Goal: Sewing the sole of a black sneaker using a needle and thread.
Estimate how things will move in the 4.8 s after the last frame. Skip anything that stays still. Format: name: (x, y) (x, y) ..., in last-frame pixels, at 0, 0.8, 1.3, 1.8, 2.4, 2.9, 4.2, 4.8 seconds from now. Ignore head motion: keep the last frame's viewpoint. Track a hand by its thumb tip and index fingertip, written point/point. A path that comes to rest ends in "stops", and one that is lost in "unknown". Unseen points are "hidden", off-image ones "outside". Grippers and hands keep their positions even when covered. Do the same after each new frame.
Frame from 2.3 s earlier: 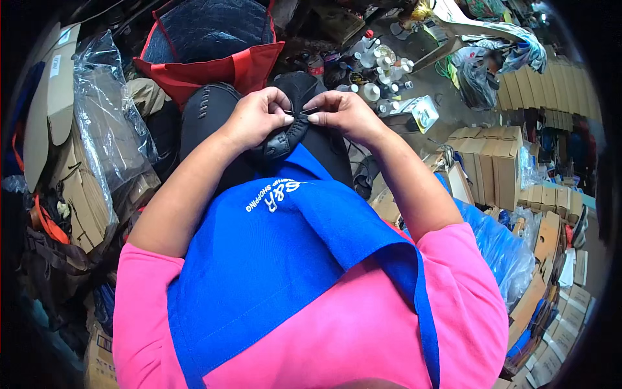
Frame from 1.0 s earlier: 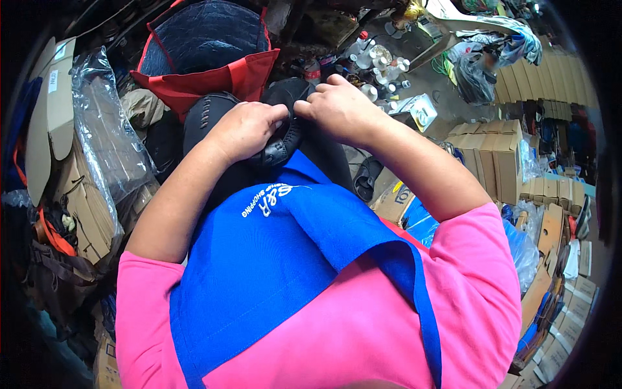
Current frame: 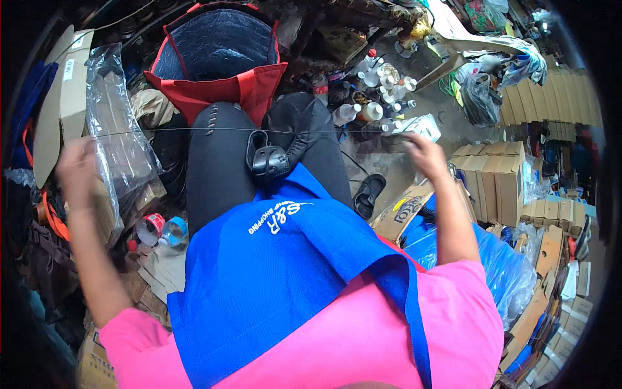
metal sewing needle: hidden (322, 133) (308, 126) (310, 132) (310, 130) (311, 129) (306, 135) (311, 129)
black thread: (233, 129) (287, 133) (349, 159) (350, 158) (348, 157) (348, 158) hidden hidden
left hand: (94, 150)/(92, 143) (256, 133)/(254, 129) (293, 128)/(297, 110) (302, 134)/(300, 125) (292, 133)/(300, 128) (298, 133)/(299, 129) (298, 134)/(305, 129) (289, 135)/(308, 130)
right hand: (408, 149)/(406, 139) (325, 135)/(331, 143) (324, 122)/(319, 118) (324, 129)/(319, 125) (328, 127)/(322, 123) (329, 127)/(323, 122) (316, 142)/(315, 134) (321, 145)/(316, 143)

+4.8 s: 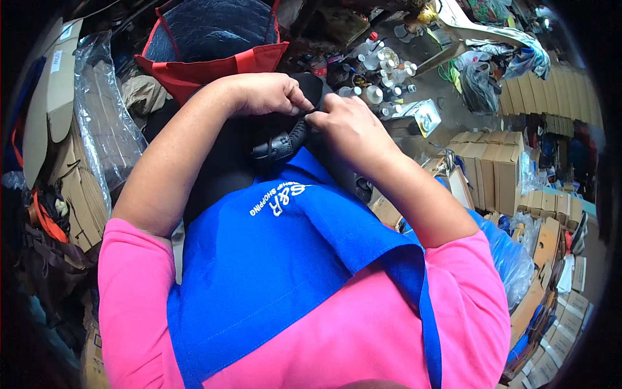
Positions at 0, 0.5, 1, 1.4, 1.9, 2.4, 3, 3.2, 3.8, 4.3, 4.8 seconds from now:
metal sewing needle: (314, 112) (319, 106) hidden hidden hidden hidden (314, 135) (317, 134) (313, 136) (310, 121) (309, 120)
black thread: hidden (313, 116) (270, 103) (280, 107) (288, 117) (288, 117) (312, 132) (321, 129) (318, 131) stops
left hand: (291, 117)/(311, 112) (279, 114)/(282, 94) (230, 85)/(233, 76) (223, 54)/(219, 80) (230, 126)/(233, 96) (267, 168)/(275, 144) (306, 115)/(306, 96) (306, 111)/(304, 95) (306, 113)/(295, 101) (296, 113)/(310, 105) (300, 112)/(315, 105)
right hand: (325, 128)/(320, 126) (318, 113)/(319, 110) (322, 123)/(329, 116) (367, 82)/(366, 107) (340, 105)/(336, 71) (299, 108)/(311, 103) (322, 146)/(333, 146) (330, 146)/(342, 149) (328, 148)/(343, 151) (334, 132)/(322, 121) (329, 129)/(318, 121)

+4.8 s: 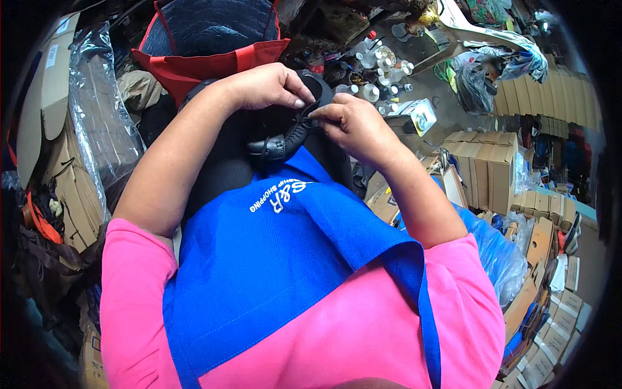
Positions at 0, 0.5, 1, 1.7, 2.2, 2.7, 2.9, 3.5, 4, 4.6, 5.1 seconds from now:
metal sewing needle: (307, 119) (298, 119) (295, 115) (291, 117) (291, 116) (293, 117) (292, 117) (290, 115) (280, 120) hidden hidden
metal sewing needle: hidden hidden (281, 128) (282, 119) (284, 118) (286, 118) (288, 119) (305, 116) (313, 112) hidden hidden
black thread: (313, 127) (310, 127) (198, 107) (311, 125) (313, 126) (313, 125) (313, 125) (211, 105) (311, 124) (311, 118) (314, 108)
left hand: (299, 110)/(314, 103) (292, 118)/(308, 104) (261, 130)/(271, 123) (264, 122)/(277, 116) (264, 122)/(276, 116) (267, 121)/(279, 115) (270, 121)/(281, 116) (287, 125)/(287, 118) (263, 124)/(263, 120) (278, 118)/(282, 113) (281, 116)/(282, 112)
right hand: (327, 127)/(316, 119) (316, 123)/(306, 115) (322, 141)/(306, 123) (323, 121)/(309, 115) (322, 121)/(308, 116) (322, 120)/(307, 116) (321, 120)/(307, 115) (309, 122)/(305, 113) (322, 116)/(325, 113) (337, 122)/(345, 118) (344, 84)/(345, 75)

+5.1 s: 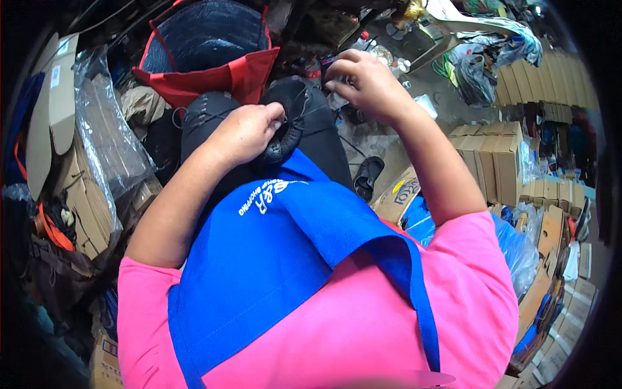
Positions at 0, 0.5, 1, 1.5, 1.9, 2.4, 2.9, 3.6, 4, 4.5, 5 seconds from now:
black sneaker: (284, 124) (273, 125) (273, 125) (273, 125) (274, 134) (277, 128) (277, 130) (278, 124) stops
metal sewing needle: hidden hidden hidden hidden (299, 107) (300, 120) (302, 113) (306, 104) hidden hidden hidden
black thread: (306, 111) (284, 120) (222, 118) (232, 124) (346, 147) (218, 77) (221, 79) (300, 120) (271, 112) (266, 119) (263, 116)
left hand: (275, 122)/(276, 118) (208, 145)/(213, 136) (269, 152)/(267, 153) (45, 175)/(38, 168) (284, 112)/(286, 93) (283, 120)/(295, 109) (278, 123)/(294, 112) (273, 115)/(273, 95) (239, 101)/(237, 97) (179, 78)/(182, 102) (254, 160)/(255, 135)
right hand: (333, 85)/(334, 76) (365, 103)/(359, 96) (306, 115)/(301, 120) (457, 137)/(453, 131) (314, 108)/(312, 101) (310, 127)/(306, 120) (309, 128)/(302, 125) (302, 115)/(304, 113) (336, 86)/(331, 93) (361, 87)/(358, 108) (298, 104)/(287, 78)

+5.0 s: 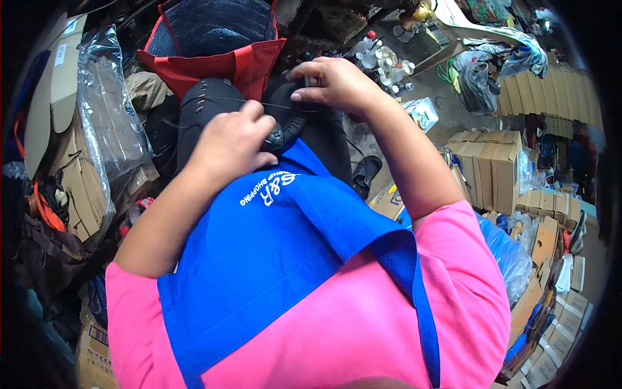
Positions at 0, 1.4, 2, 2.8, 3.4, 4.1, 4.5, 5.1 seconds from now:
metal sewing needle: hidden hidden hidden hidden (279, 113) (288, 113) (288, 113) (294, 112)
metal sewing needle: hidden (306, 112) (302, 110) (295, 113) (291, 111) (281, 108) stops
black thread: (267, 104) (313, 126) (311, 125) (309, 124) (254, 96) (200, 110) stops
left hand: (254, 148)/(257, 123) (294, 103)/(304, 96) (288, 108)/(306, 98) (256, 90)/(280, 77) (262, 122)/(265, 118) (270, 117)/(278, 109) stops
right hand: (302, 95)/(294, 69) (329, 122)/(320, 115) (322, 118)/(312, 110) (314, 122)/(308, 114) (319, 127)/(305, 114) (318, 114)/(305, 110) (319, 116)/(304, 109) (317, 120)/(305, 107)

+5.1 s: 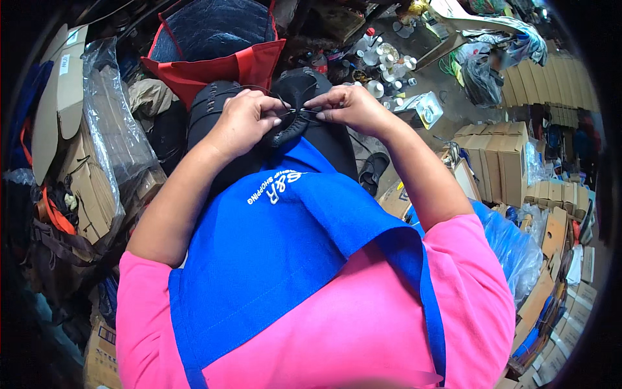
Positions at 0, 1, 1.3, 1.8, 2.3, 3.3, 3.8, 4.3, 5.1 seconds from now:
metal sewing needle: (297, 111) (303, 109) (308, 108) (306, 109) (302, 107) (321, 100) hidden hidden hidden
metal sewing needle: (288, 108) (292, 111) (290, 107) (290, 108) (291, 109) (286, 110) (245, 114) (203, 120) hidden
black thread: (206, 113) (209, 110) (209, 110) (208, 110) (210, 109) (310, 109) (308, 103) (272, 110) (235, 109)
left hand: (275, 121)/(284, 110) (287, 119)/(284, 112) (279, 119)/(281, 110) (277, 116)/(280, 109) (290, 118)/(290, 112) (274, 114)/(273, 108) (280, 112)/(281, 106) (190, 127)/(194, 119) unknown
right hand: (320, 118)/(308, 106) (309, 114)/(302, 105) (321, 114)/(307, 105) (325, 116)/(309, 107) (307, 110)/(305, 104) (323, 116)/(325, 105) (330, 82)/(330, 73) (367, 96)/(369, 94) (472, 142)/(466, 133)

